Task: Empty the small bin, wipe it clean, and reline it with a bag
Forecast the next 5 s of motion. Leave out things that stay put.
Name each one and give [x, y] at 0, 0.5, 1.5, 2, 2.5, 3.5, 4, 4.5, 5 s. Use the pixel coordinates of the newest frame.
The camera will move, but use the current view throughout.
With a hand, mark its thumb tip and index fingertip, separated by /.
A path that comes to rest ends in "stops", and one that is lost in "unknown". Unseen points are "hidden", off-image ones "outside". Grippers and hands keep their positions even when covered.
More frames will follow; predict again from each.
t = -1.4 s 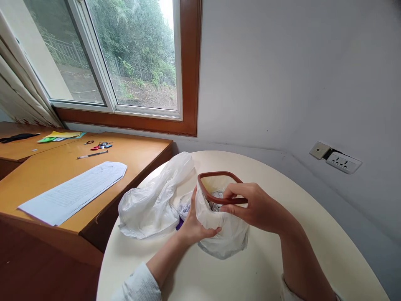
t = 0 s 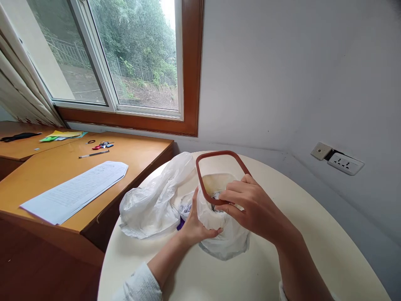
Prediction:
brown bin rim ring: [224, 177] [252, 157] [289, 207] stops
small pale yellow bin: [223, 213] [225, 212] [220, 209] [222, 209] [229, 216] [232, 219] stops
white bin liner with paper trash: [224, 226] [225, 222] [224, 219] [226, 221] [232, 226] [230, 228] [232, 227] [235, 227] [239, 240]
left hand: [220, 230]/[198, 186] [220, 229]/[198, 186] [222, 224]/[198, 185] [223, 227]/[199, 185] [228, 236]/[205, 189] [201, 200]/[200, 191] [199, 213]/[199, 199] [200, 210]/[202, 208] [203, 228]/[207, 227]
right hand: [221, 200]/[225, 210] [243, 178]/[241, 178] [282, 214]/[278, 209] [259, 215]/[252, 203] [253, 227]/[243, 224] [259, 228]/[254, 220] [267, 217]/[263, 214] [266, 222]/[256, 215] [276, 245]/[264, 235]

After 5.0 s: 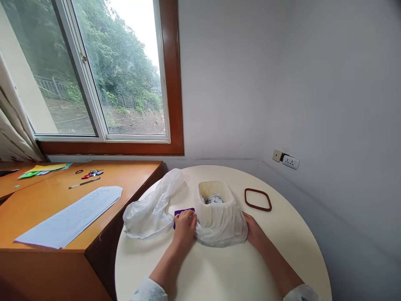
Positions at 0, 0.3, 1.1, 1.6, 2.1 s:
white bin liner with paper trash: [219, 218] [221, 225] [220, 203] [221, 216] [217, 198]
left hand: [194, 217]/[198, 217] [197, 220]/[200, 220] [187, 176]/[184, 178] [168, 224]/[173, 215] [169, 197]/[172, 185]
right hand: [239, 214]/[233, 211] [240, 221]/[234, 220] [256, 184]/[252, 181] [276, 232]/[258, 204] [269, 198]/[260, 181]

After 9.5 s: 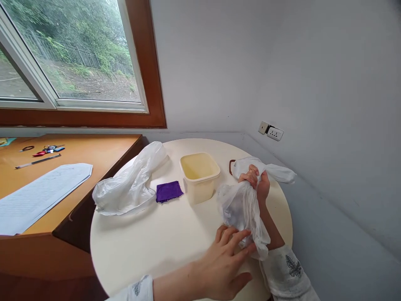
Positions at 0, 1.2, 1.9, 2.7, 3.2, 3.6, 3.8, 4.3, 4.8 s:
small pale yellow bin: [200, 177] [200, 177] [200, 177] [200, 177] [199, 178] [198, 178] [197, 175] [206, 168] [191, 161]
white bin liner with paper trash: [247, 203] [236, 214] [229, 215] [223, 211] [192, 211] [168, 206] [157, 203] stops
left hand: [251, 284]/[259, 247] [213, 199]/[214, 204] [204, 198]/[213, 203] [216, 207]/[213, 188] [201, 201]/[204, 210] unknown
right hand: [262, 168]/[260, 176] [255, 164]/[251, 176] [249, 165]/[248, 177] [233, 169]/[236, 180] unknown

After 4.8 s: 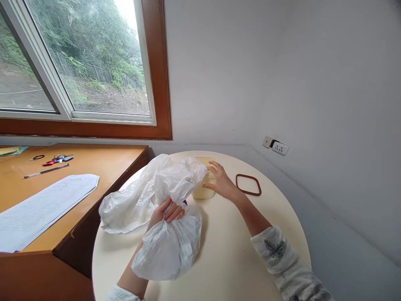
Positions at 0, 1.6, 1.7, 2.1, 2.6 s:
small pale yellow bin: [204, 177] [212, 187] stops
white bin liner with paper trash: [170, 224] [186, 248] [186, 248] [183, 244] [197, 251]
left hand: [175, 197]/[164, 214] [217, 237]/[208, 243] [216, 239]/[208, 244] [197, 233]/[198, 235] [209, 235]/[205, 236]
right hand: [205, 183]/[206, 170] [216, 226]/[204, 207] [216, 224]/[207, 209] [244, 215]/[238, 199] [226, 219]/[216, 223]

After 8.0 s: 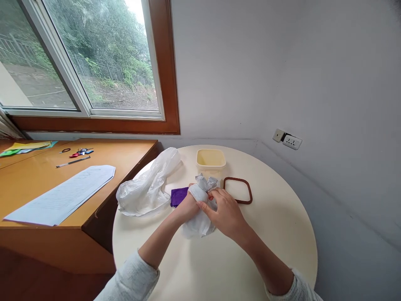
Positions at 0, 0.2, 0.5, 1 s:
white bin liner with paper trash: [202, 207] [202, 208] [207, 213] [207, 220]
right hand: [201, 201]/[208, 201] [205, 198]/[210, 204] [217, 191]/[219, 200] [214, 198]/[216, 205]

